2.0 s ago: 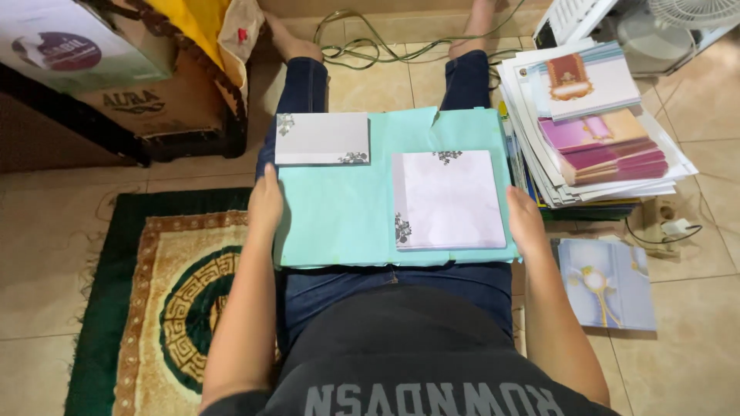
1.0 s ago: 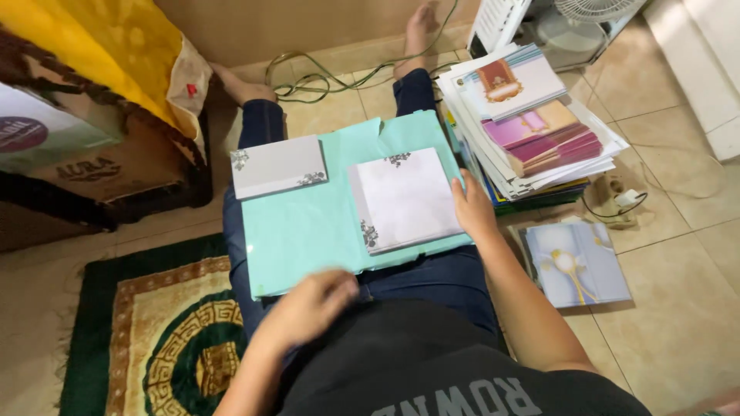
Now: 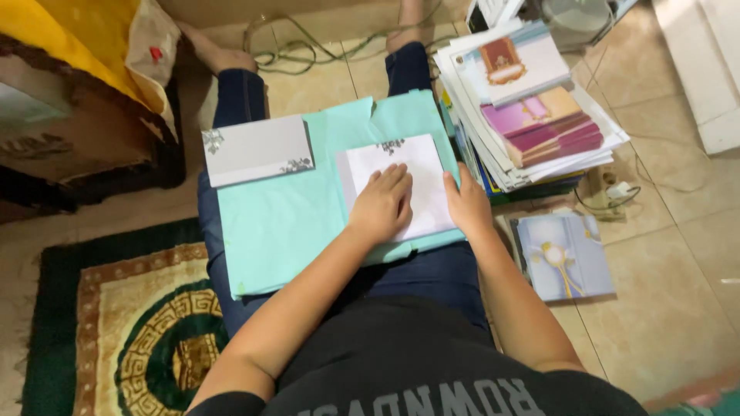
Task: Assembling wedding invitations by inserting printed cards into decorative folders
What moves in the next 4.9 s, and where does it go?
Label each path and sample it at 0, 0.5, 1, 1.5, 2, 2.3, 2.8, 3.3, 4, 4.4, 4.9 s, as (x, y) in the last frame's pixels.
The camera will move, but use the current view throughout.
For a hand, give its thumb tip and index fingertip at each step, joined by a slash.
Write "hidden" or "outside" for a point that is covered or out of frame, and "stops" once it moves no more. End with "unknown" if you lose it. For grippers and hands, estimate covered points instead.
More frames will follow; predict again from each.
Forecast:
mint green folder board: (338, 193) (341, 195) (349, 182) stops
left hand: (409, 197)/(411, 175) (394, 194)/(398, 172) (398, 193)/(402, 168) (396, 192)/(400, 171) (401, 201)/(411, 181) (401, 199)/(408, 182) (393, 188)/(397, 186) (390, 185)/(395, 191) (374, 177)/(372, 194) (370, 173)/(359, 166) (398, 183)/(400, 154)
right hand: (445, 172)/(455, 166) (448, 175)/(457, 171) (459, 181)/(471, 169) (467, 174)/(464, 162) (435, 200)/(457, 183) (437, 197)/(443, 172) (420, 213)/(406, 198) (398, 205)/(398, 174) (409, 201)/(402, 178) (411, 200)/(402, 179) (413, 194)/(400, 166)

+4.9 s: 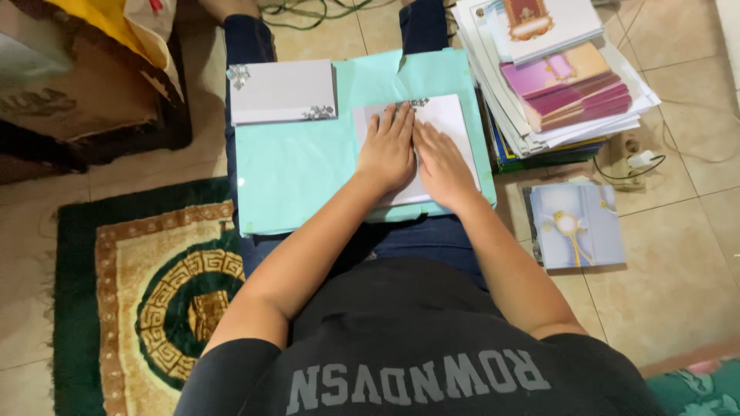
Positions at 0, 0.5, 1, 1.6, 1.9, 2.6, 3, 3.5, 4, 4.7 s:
right hand: (423, 157)/(410, 128) (424, 166)/(411, 138) (427, 179)/(412, 151) (427, 178)/(411, 150) (420, 148)/(405, 123) (418, 138)/(406, 109) (426, 185)/(411, 155) (423, 175)/(414, 144) (419, 154)/(411, 122) (419, 153)/(411, 124)

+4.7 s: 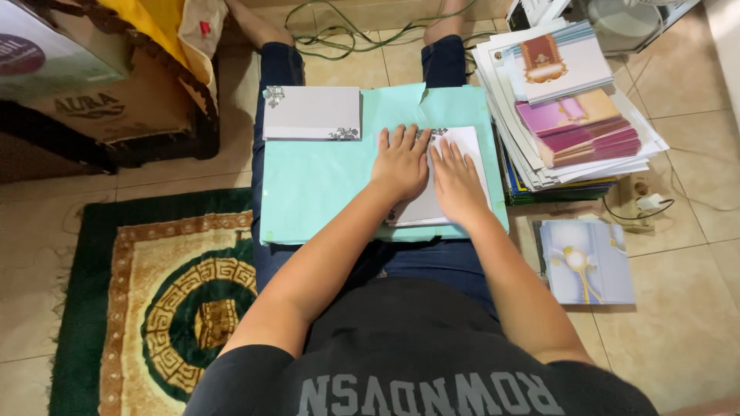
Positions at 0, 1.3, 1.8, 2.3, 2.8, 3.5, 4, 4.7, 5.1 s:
gray floral invitation card: (417, 176) (412, 176) (413, 176) (414, 174) (435, 152) (369, 179) (315, 199) stops
left hand: (424, 157)/(427, 133) (423, 155)/(416, 131) (422, 155)/(414, 128) (409, 154)/(412, 117) (411, 149)/(408, 152) (357, 175)/(334, 137) (334, 199)/(322, 173) (455, 226)/(454, 225) (436, 169)/(435, 154)
right hand: (436, 175)/(431, 149) (436, 170)/(423, 146) (439, 195)/(426, 169) (426, 154)/(429, 150) (456, 140)/(458, 160) (426, 157)/(424, 169) (422, 164)/(422, 167) (419, 167)/(422, 168) (438, 156)/(432, 152)

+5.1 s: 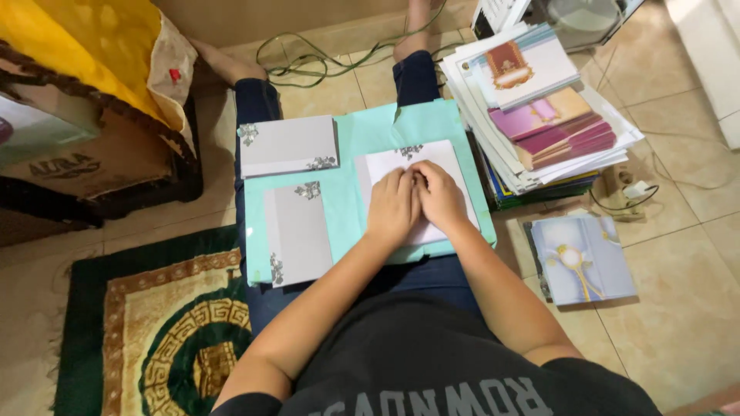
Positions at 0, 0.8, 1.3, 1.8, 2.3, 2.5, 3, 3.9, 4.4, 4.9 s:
gray floral invitation card: (416, 194) (413, 190) (402, 189) (406, 188) (402, 195) (391, 197) stops
left hand: (416, 188)/(413, 173) (424, 207)/(416, 176) (408, 187)/(416, 182) (415, 191)/(414, 180) (409, 194)/(405, 207) (391, 191)/(376, 158) (412, 201)/(411, 172) (404, 178)/(399, 152) stops
right hand: (416, 175)/(410, 172) (455, 180)/(461, 170) (424, 200)/(413, 189) (474, 173)/(467, 161) (421, 207)/(411, 188) (415, 204)/(407, 179) (425, 208)/(413, 182) (421, 200)/(410, 172) (423, 187)/(404, 163) (427, 213)/(414, 186)

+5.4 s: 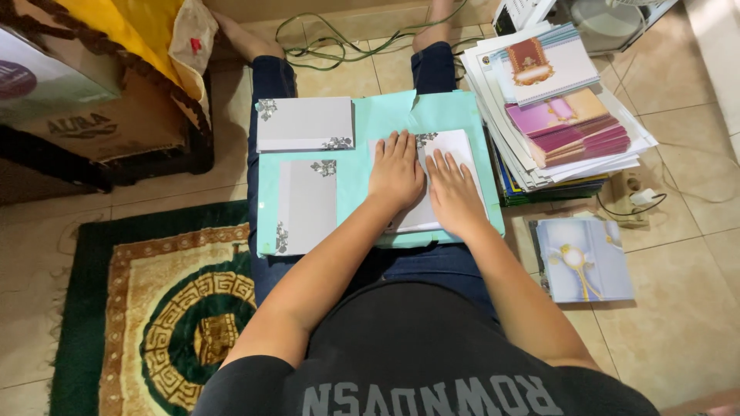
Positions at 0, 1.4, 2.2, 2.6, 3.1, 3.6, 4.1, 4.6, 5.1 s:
right hand: (433, 187)/(428, 159) (426, 162)/(419, 137) (433, 185)/(420, 161) (433, 178)/(418, 154) (437, 203)/(429, 174) (434, 196)/(427, 168) (427, 164)/(419, 138) (440, 209)/(431, 180) (425, 159)/(417, 133)

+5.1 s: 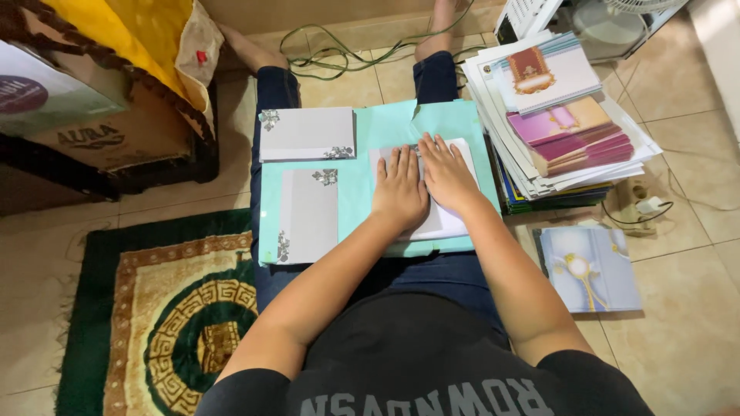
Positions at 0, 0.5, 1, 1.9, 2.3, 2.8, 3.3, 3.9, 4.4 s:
left hand: (422, 184)/(413, 155) (421, 183)/(412, 154) (422, 169)/(420, 144) (420, 177)/(411, 149) (418, 175)/(414, 149) (418, 171)/(416, 146) (419, 178)/(416, 152) (416, 175)/(411, 149) (418, 168)/(419, 145)
right hand: (427, 169)/(419, 143) (437, 200)/(423, 176) (440, 215)/(430, 186) (439, 219)/(432, 188) (428, 176)/(421, 151) (439, 212)/(429, 183) (431, 187)/(422, 161) (433, 180)/(417, 157) (442, 223)/(431, 194)

